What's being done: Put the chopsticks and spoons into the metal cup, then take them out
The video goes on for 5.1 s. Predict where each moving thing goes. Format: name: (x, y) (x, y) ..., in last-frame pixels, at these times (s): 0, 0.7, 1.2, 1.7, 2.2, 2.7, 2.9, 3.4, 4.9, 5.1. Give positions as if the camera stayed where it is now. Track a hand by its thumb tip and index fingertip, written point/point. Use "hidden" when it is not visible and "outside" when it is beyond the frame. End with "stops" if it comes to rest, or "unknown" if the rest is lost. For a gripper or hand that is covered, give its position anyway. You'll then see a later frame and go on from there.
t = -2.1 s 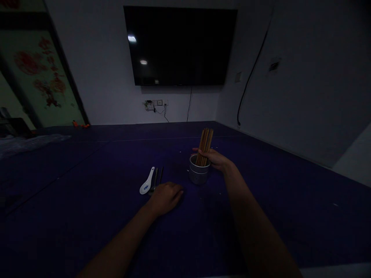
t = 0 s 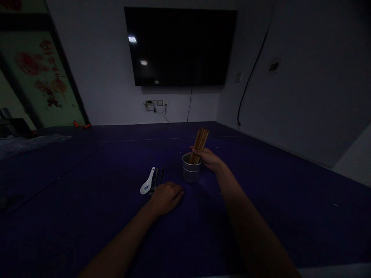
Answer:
white soup spoon: (148, 181) (148, 181) (151, 174) (153, 165) (173, 174) (198, 154) (197, 158) (196, 162) stops
right hand: (191, 151)/(190, 148) (181, 171)/(175, 169) (172, 179)/(169, 180) (172, 175)/(169, 175) (179, 166)/(175, 172) (212, 153)/(206, 152) (206, 153)/(201, 154) (201, 156)/(197, 159) (196, 159)/(196, 161) (197, 156)/(200, 155)

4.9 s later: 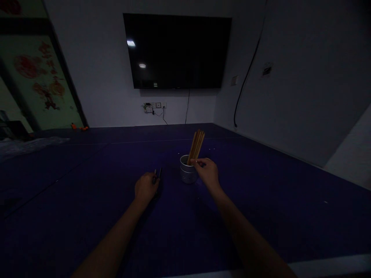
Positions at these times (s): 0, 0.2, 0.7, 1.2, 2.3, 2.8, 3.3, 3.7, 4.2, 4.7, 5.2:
metal spoon: (155, 175) (155, 175) (155, 175) (151, 177) (168, 171) (197, 156) (200, 157) (200, 158) stops
left hand: (158, 180)/(156, 179) (158, 180)/(156, 182) (155, 180)/(150, 185) (155, 182)/(151, 186) (169, 177)/(168, 179) (162, 172)/(161, 167) (157, 173)/(157, 171) (157, 174)/(157, 173) (158, 176)/(157, 175) (159, 179)/(157, 180) (159, 182)/(156, 185)
right hand: (192, 160)/(193, 162) (194, 157)/(197, 155) (161, 193)/(163, 195) (169, 186)/(168, 188) (173, 170)/(172, 164) (202, 156)/(199, 158) (203, 153)/(202, 161) (199, 156)/(199, 163) (202, 155)/(199, 162) (199, 158)/(198, 166) (197, 158)/(198, 165)

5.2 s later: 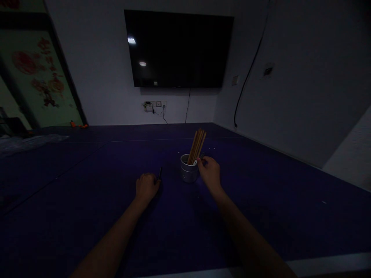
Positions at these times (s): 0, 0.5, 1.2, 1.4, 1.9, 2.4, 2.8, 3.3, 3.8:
metal spoon: (161, 175) (160, 175) (159, 170) (171, 163) (182, 167) (197, 158) stops
left hand: (159, 181)/(156, 184) (160, 182)/(156, 186) (159, 177)/(157, 182) (167, 174)/(165, 178) (171, 176)/(169, 176) (165, 172)/(164, 174) (164, 176)/(164, 178) stops
right hand: (198, 158)/(199, 164) (200, 157)/(199, 157) (170, 181)/(172, 185) (174, 171)/(171, 168) (186, 158)/(181, 167) (209, 152)/(200, 157) (201, 155)/(196, 158) (197, 156)/(195, 158) (196, 156)/(195, 161)

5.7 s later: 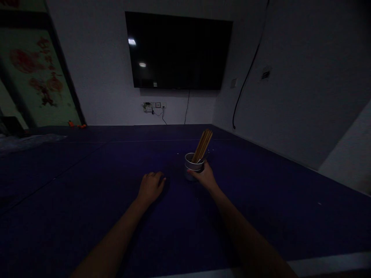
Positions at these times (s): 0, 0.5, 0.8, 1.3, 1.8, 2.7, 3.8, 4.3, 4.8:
metal cup: (194, 165) (229, 161) (229, 163) stops
bundle of wooden chopsticks: (202, 146) (246, 147) stops
left hand: (165, 179)/(164, 179) (165, 180)/(164, 180) (165, 181)/(164, 180) (165, 181)/(164, 180) (165, 179)/(165, 177) (167, 183)/(170, 184) stops
right hand: (188, 170)/(196, 159) (218, 162)/(238, 157) unknown

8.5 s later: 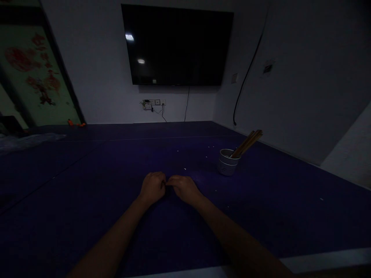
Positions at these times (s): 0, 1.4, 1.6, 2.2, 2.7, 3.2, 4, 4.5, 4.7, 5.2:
metal cup: (228, 162) (228, 162) (228, 162) (228, 162) (228, 162) (228, 162) (201, 159) (187, 158) (174, 166) (165, 171)
bundle of wooden chopsticks: (246, 144) (246, 144) (246, 144) (246, 144) (246, 144) (246, 144) (214, 140) (197, 138) (183, 145) (171, 152)
left hand: (161, 183)/(165, 185) (183, 197)/(185, 186) (186, 202)/(183, 193) (187, 204)/(184, 195) (183, 191)/(182, 169) (169, 176)/(163, 160) (162, 174)/(162, 174) (161, 167)/(160, 166) (162, 167)/(159, 160) (173, 173)/(161, 155)
right hand: (174, 185)/(162, 186) (173, 181)/(163, 168) (174, 183)/(167, 177) (174, 183)/(171, 183) (185, 167)/(185, 153) (220, 153)/(257, 154) unknown

